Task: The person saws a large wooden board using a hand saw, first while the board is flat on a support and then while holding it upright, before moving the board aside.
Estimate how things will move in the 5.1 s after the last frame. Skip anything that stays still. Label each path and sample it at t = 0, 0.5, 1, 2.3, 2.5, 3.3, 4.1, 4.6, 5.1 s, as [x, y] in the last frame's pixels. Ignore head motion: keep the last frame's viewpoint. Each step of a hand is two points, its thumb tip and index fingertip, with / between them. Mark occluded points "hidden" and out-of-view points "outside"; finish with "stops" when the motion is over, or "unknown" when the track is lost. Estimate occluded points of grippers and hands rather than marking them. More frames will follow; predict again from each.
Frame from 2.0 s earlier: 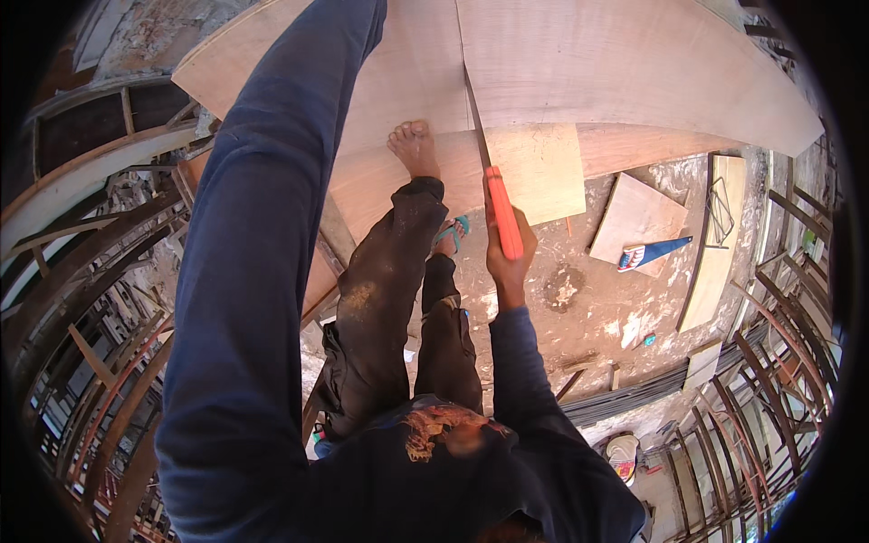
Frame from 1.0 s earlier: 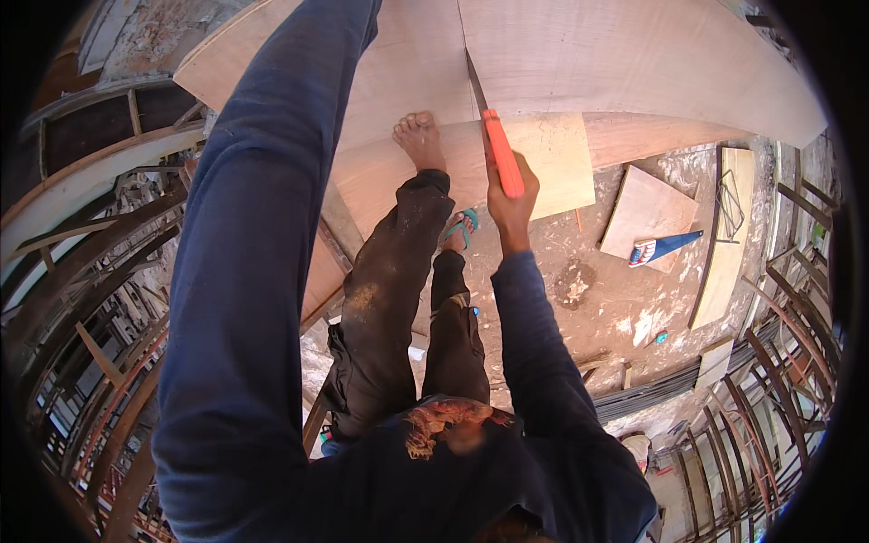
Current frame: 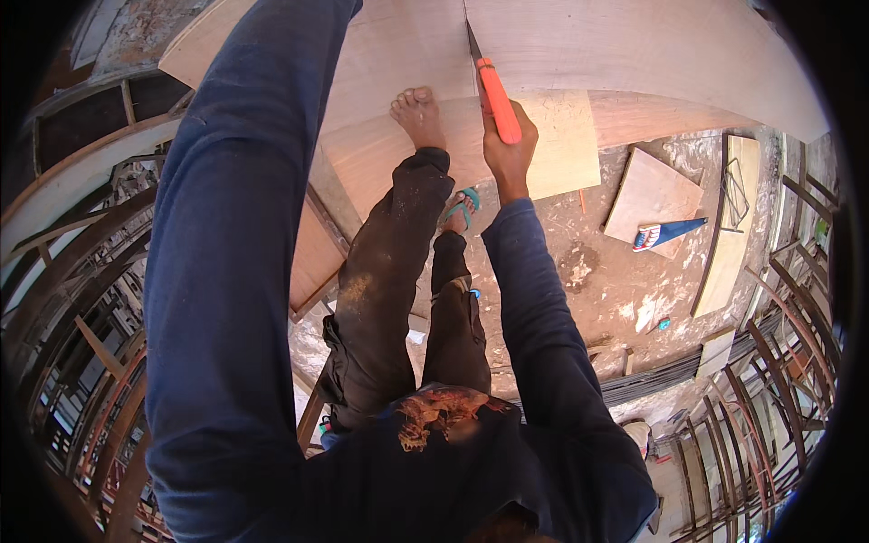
hand saw with orange handle: [489, 76] [480, 65] [478, 60] [495, 203] [490, 59] [473, 69] [476, 112] [480, 62] [485, 57]
large framed plywood board: [523, 37] [515, 37] [518, 34] [497, 39] [526, 47] [531, 4] [525, 13] [519, 22] hidden
right hand: [490, 129]/[494, 110] [487, 124]/[492, 109] [485, 110]/[490, 90] [498, 229]/[503, 209] [491, 100]/[495, 85] [475, 96]/[480, 78] [465, 147]/[486, 125] [483, 110]/[487, 83] [485, 107]/[488, 86]

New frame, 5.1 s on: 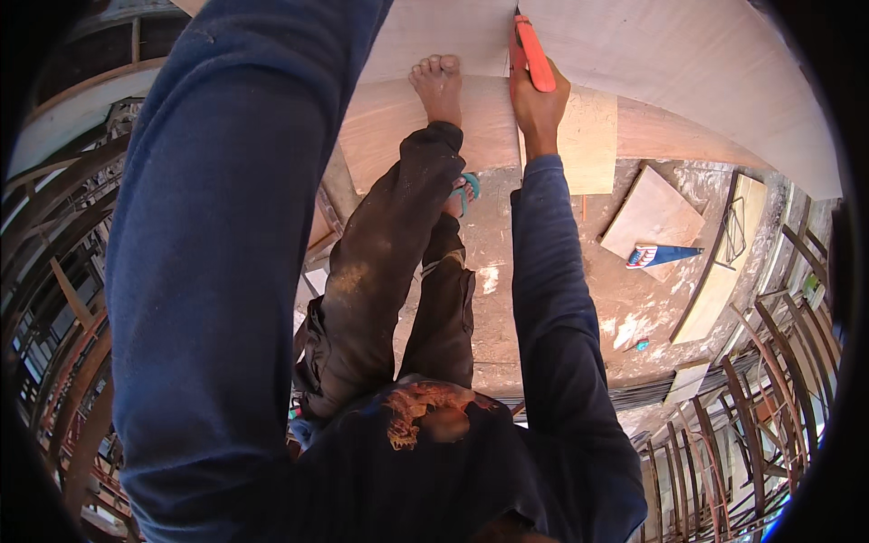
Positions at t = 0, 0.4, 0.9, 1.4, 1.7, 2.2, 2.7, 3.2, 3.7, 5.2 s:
hand saw with orange handle: [528, 41] [521, 124] [528, 109] [515, 117] [513, 165] [511, 153] [509, 160] [516, 158] [517, 144] [516, 158]
large framed plywood board: hidden hidden hidden hidden hidden hidden [554, 31] [556, 34] [555, 46] [550, 50]
right hand: [517, 91]/[524, 71] [519, 168]/[528, 139] [521, 152]/[529, 124] [517, 158]/[527, 136] [512, 208]/[522, 178] [508, 188]/[518, 171] [506, 198]/[516, 178] [509, 192]/[520, 177] [508, 183]/[517, 165] [511, 196]/[522, 177]

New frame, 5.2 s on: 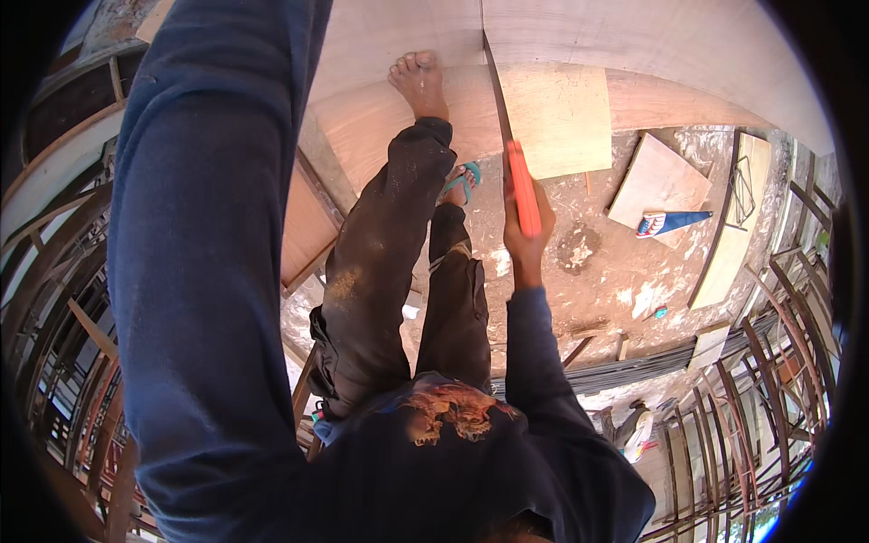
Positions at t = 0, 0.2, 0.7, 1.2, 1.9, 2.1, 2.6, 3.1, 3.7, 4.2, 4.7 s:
hand saw with orange handle: [515, 147] [510, 97] [510, 104] [513, 87] [503, 65] [510, 211] [508, 207] [508, 212] [510, 131] [501, 137] [503, 215]
large framed plywood board: [540, 27] [548, 28] [545, 27] [552, 29] [554, 44] [538, 30] [533, 28] [535, 32] [546, 37] [541, 24] [562, 28]
left hand: [444, 55]/[417, 49] [451, 50]/[426, 44] [443, 49]/[423, 47] [443, 52]/[429, 52] [432, 51]/[425, 55] [423, 55]/[419, 61] [417, 55]/[418, 63] [419, 56]/[419, 62] [433, 52]/[431, 57] [449, 46]/[429, 38] unknown
right hand: [514, 187]/[523, 166] [512, 147]/[519, 116] [510, 144]/[518, 129] [512, 117]/[520, 103] [498, 98]/[505, 81] [507, 238]/[517, 217] [507, 228]/[514, 209] [507, 241]/[515, 217] [509, 164]/[517, 147] [502, 179]/[511, 156] [500, 252]/[512, 227]

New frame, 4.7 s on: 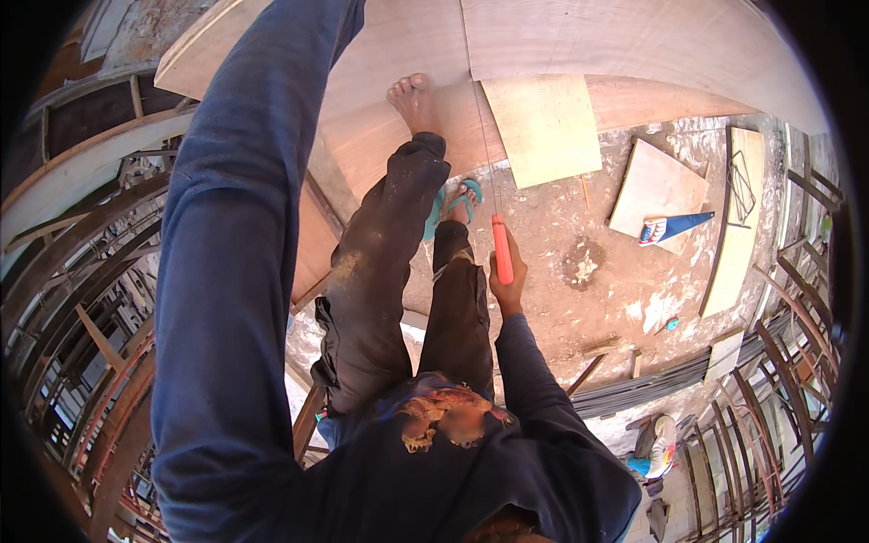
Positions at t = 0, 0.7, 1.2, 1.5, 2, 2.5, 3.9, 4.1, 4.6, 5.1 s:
hand saw with orange handle: [497, 217] [625, 226] [682, 163] [677, 157] [675, 144] [662, 146] hidden [495, 318] [496, 400] [515, 427]
large framed plywood board: [523, 33] [572, 37] [569, 60] [547, 61] [561, 39] [599, 45] [747, 105] [747, 95] [722, 105] [718, 89]
left hand: outside [513, 54]/outside [518, 118]/[511, 42] [514, 131]/[516, 56] [513, 113]/[509, 36] [515, 83]/[502, 12] [492, 34]/outside [490, 29]/outside [511, 38]/outside [492, 7]/outside
right hand: [496, 253]/[506, 228] [621, 264]/[640, 237] [696, 188]/[737, 137] [684, 166]/[716, 118] [691, 164]/[717, 103] [674, 158]/[717, 111] [499, 320]/[507, 320] [499, 331]/[496, 331] [507, 410]/[503, 409] [502, 429]/[507, 425]

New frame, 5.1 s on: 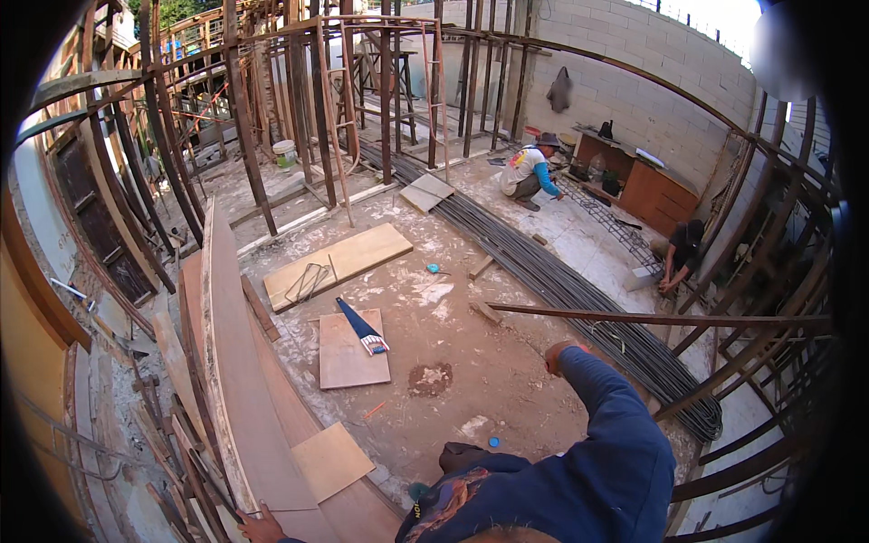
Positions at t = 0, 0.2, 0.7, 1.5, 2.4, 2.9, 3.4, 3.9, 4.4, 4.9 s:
hand saw with orange handle: [550, 361] [528, 382] [478, 358] [590, 294] [480, 369] [638, 290] [545, 266] [417, 377] [533, 353] [621, 276]
right hand: [557, 371]/[554, 367] [537, 377]/[536, 372] [510, 367]/[506, 368] [596, 294]/[596, 294] [509, 382]/[501, 382] [645, 307]/[644, 287] [564, 265]/[553, 259] [450, 376]/[450, 379] [545, 369]/[543, 377] [634, 290]/[628, 276]

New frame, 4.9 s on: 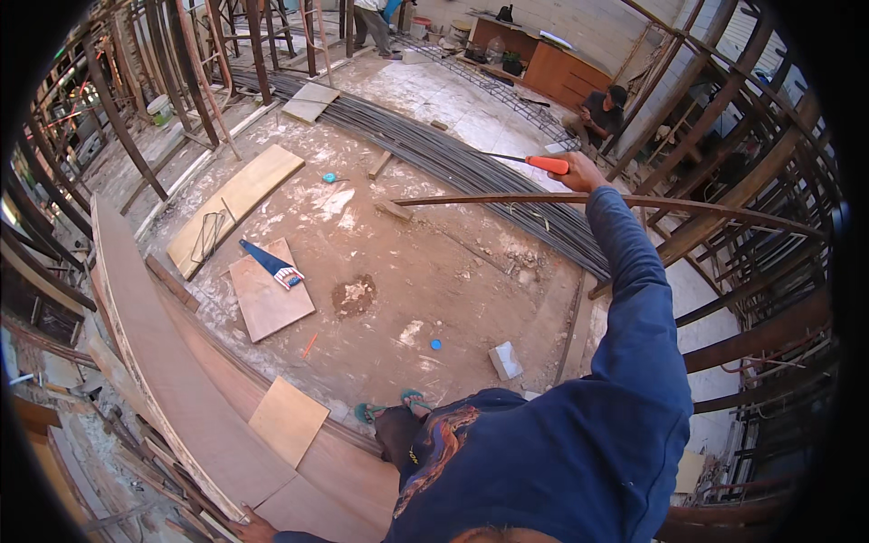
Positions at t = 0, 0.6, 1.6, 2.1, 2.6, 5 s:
hand saw with orange handle: [532, 160] [363, 269] [397, 315] [484, 283] [357, 364] [312, 457]
large framed plywood board: [179, 400] [176, 398] [150, 341] [169, 398] [197, 436] hidden
left hand: [241, 505]/[225, 523] [246, 509]/[234, 529] [237, 489]/[213, 501] [241, 509]/[224, 524] [241, 495]/[226, 515] unknown
right hand: [550, 175]/[540, 160] [380, 261]/[371, 255] [410, 314]/[407, 322] [510, 291]/[490, 281] [396, 363]/[379, 351] [328, 446]/[311, 450]

